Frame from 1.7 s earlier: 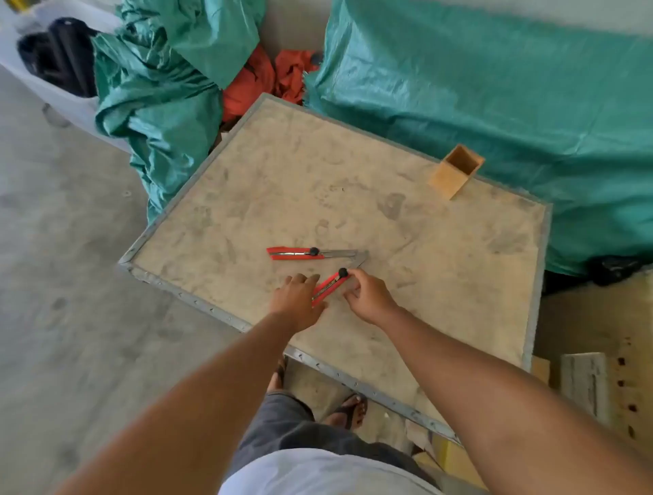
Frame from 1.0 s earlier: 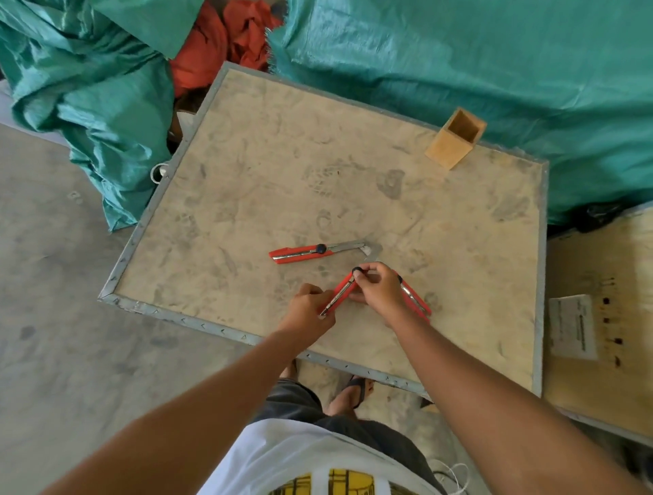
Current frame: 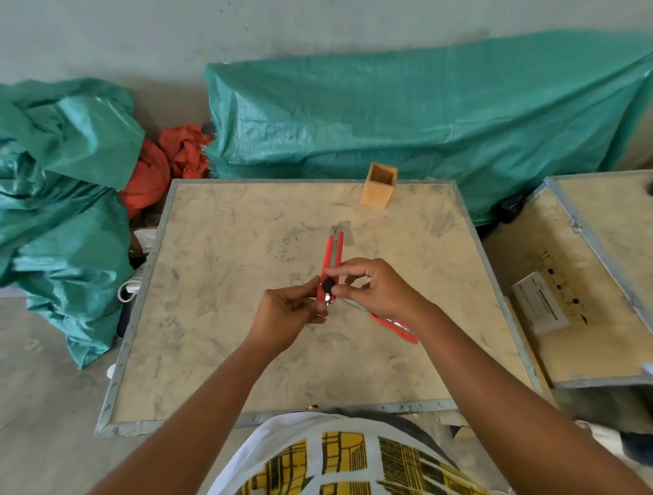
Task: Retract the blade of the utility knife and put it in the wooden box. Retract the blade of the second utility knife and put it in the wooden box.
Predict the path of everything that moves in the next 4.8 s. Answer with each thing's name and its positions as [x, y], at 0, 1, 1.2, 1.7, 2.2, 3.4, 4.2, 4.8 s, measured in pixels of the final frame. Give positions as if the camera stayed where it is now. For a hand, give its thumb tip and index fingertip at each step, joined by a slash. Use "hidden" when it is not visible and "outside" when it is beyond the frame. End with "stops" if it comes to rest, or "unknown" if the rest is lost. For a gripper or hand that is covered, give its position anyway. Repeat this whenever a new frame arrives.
red utility knife: [331, 265] [358, 247] [379, 220] [402, 152] [389, 162] [390, 171] stops
red utility knife: [290, 317] [290, 317] [290, 317] [290, 317] [290, 317] [294, 314] [298, 301] [338, 270]
left hand: [322, 309]/[325, 278] [349, 291]/[349, 262] [368, 261]/[370, 232] [388, 179]/[378, 154] [380, 191]/[371, 159] [288, 314]/[280, 295] [291, 314]/[293, 295] [331, 300]/[337, 264]
right hand: [333, 289]/[326, 273] [357, 259]/[356, 252] [384, 229]/[380, 213] [406, 158]/[402, 148] [393, 168]/[389, 159] [310, 307]/[305, 298] [306, 290]/[308, 285] [342, 254]/[338, 243]

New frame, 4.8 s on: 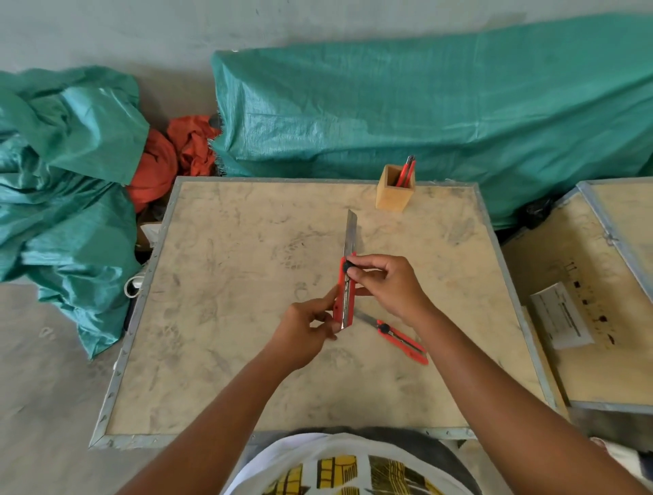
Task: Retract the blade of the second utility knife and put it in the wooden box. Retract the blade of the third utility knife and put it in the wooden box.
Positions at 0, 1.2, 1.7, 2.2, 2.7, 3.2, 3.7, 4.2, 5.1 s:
red utility knife: [346, 289] [387, 244] [366, 230] [407, 208] [419, 150] [400, 162] [395, 169] stops
left hand: [337, 324]/[344, 285] [392, 303]/[400, 261] [359, 288]/[364, 248] [393, 255]/[412, 217] [407, 179]/[412, 156] [395, 189]/[393, 166] [398, 192]/[385, 168] [396, 251]/[372, 230] [402, 361]/[393, 336]
right hand: [350, 273]/[346, 260] [402, 274]/[394, 262] [372, 265]/[374, 252] [414, 221]/[409, 206] [423, 159]/[423, 143] [407, 172]/[402, 159] [416, 181]/[411, 168] [416, 247]/[408, 236] [397, 328]/[385, 323]

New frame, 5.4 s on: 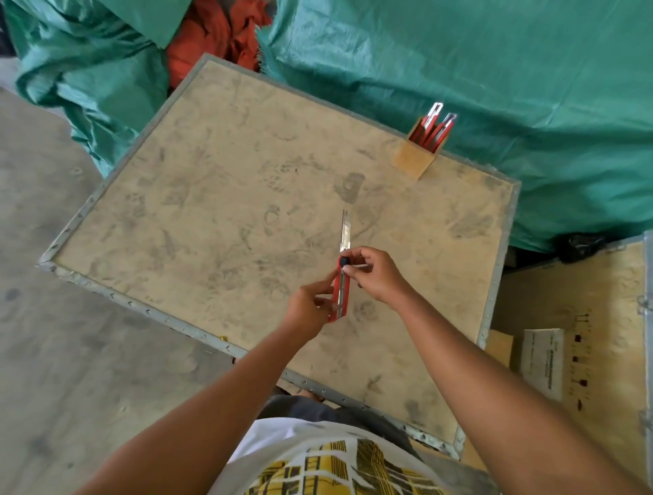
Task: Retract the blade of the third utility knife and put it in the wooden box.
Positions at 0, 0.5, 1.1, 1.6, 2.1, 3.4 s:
red utility knife: [341, 285] [332, 224] [329, 192] [351, 189] [371, 186] [447, 128]
left hand: [328, 308]/[340, 275] [307, 245]/[319, 221] [293, 217]/[310, 193] [317, 218]/[333, 193] [340, 215]/[359, 189] [423, 147]/[415, 113]
right hand: [347, 269]/[343, 258] [335, 216]/[330, 200] [312, 215]/[307, 194] [324, 212]/[338, 204] [351, 205]/[363, 200] [453, 125]/[457, 112]

